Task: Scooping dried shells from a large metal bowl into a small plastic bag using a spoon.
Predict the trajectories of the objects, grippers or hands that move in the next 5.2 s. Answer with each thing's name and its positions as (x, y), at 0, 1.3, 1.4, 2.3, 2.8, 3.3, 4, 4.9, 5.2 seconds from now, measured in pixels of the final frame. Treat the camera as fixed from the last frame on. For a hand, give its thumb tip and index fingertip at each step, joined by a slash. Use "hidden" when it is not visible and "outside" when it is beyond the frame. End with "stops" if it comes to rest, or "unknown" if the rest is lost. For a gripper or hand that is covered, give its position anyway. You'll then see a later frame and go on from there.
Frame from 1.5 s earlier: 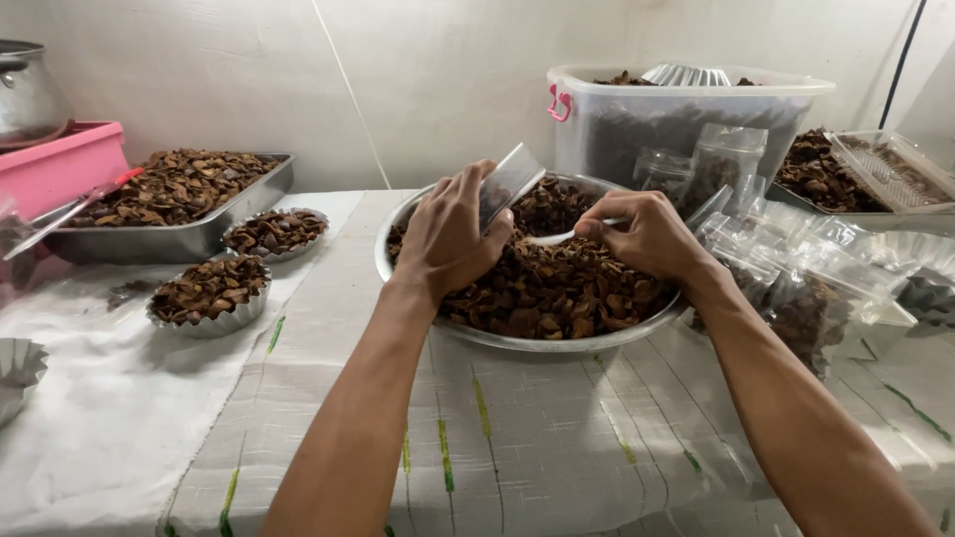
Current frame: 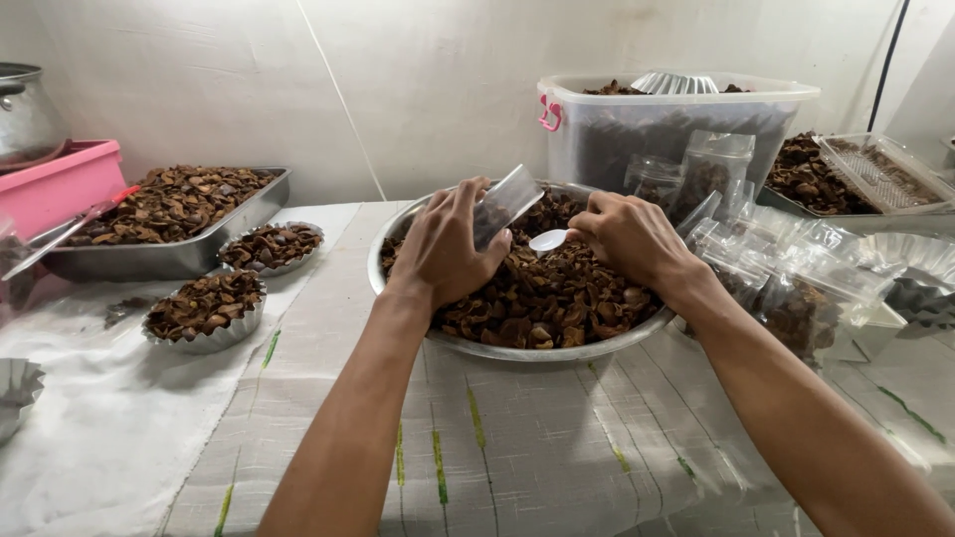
small clear plastic bag of dried shells: (503, 204) (507, 214) (505, 214) (500, 193) (471, 190) (478, 188) (482, 197) (485, 199) (494, 198)
white plastic spoon: (560, 237) (562, 219) (566, 210) (569, 199) (564, 215) (562, 230) stops
left hand: (505, 237)/(488, 184) (507, 247)/(488, 204) (506, 248)/(488, 206) (518, 229)/(482, 165) (507, 212)/(452, 166) (515, 213)/(475, 191) (513, 218)/(475, 211) (519, 223)/(477, 212) (525, 230)/(484, 209)
right hand: (575, 232)/(584, 235) (579, 217)/(579, 220) (586, 211)/(585, 212) (594, 202)/(592, 201) (585, 213)/(584, 210) (579, 225)/(580, 223) stops

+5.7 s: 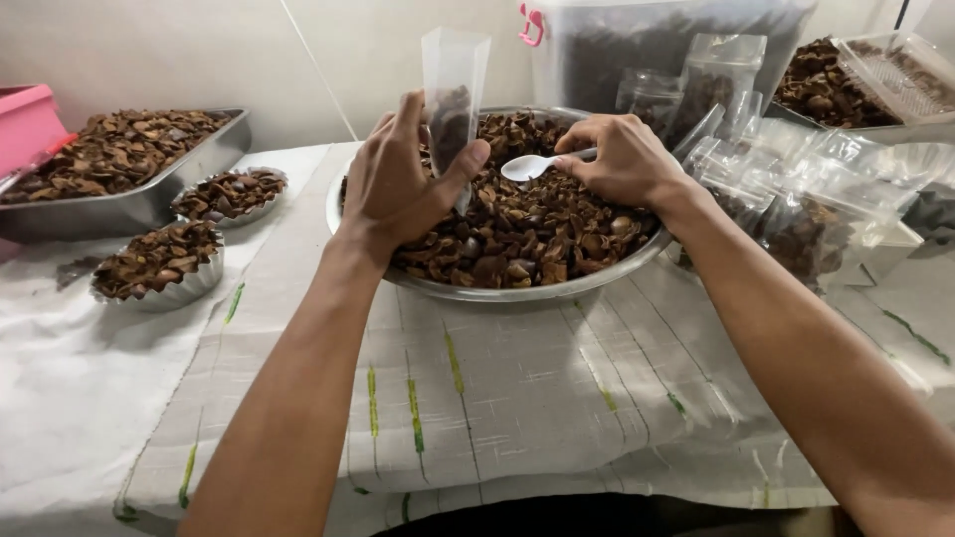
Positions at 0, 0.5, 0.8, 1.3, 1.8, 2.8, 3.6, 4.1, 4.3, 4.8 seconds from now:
small clear plastic bag of dried shells: (451, 112) (453, 110) (455, 113) (454, 112) (453, 107) (475, 106) (480, 141) (471, 117) (473, 133) (475, 142)
white plastic spoon: (543, 163) (542, 158) (542, 158) (541, 158) (549, 152) (524, 180) (519, 171) (527, 160) (525, 165) (519, 175)
left hand: (481, 148)/(441, 121) (484, 148)/(442, 118) (489, 152)/(443, 107) (485, 145)/(440, 98) (480, 152)/(440, 95) (466, 147)/(457, 87) (484, 175)/(457, 117) (481, 152)/(444, 103) (480, 167)/(446, 115) (479, 176)/(452, 125)
right hand: (557, 167)/(556, 154) (560, 156)/(559, 152) (561, 154)/(560, 151) (558, 154)/(559, 154) (556, 135)/(576, 149) (540, 158)/(563, 158) (531, 163)/(532, 165) (542, 148)/(541, 153) (540, 154)/(543, 155) (531, 166)/(535, 165)

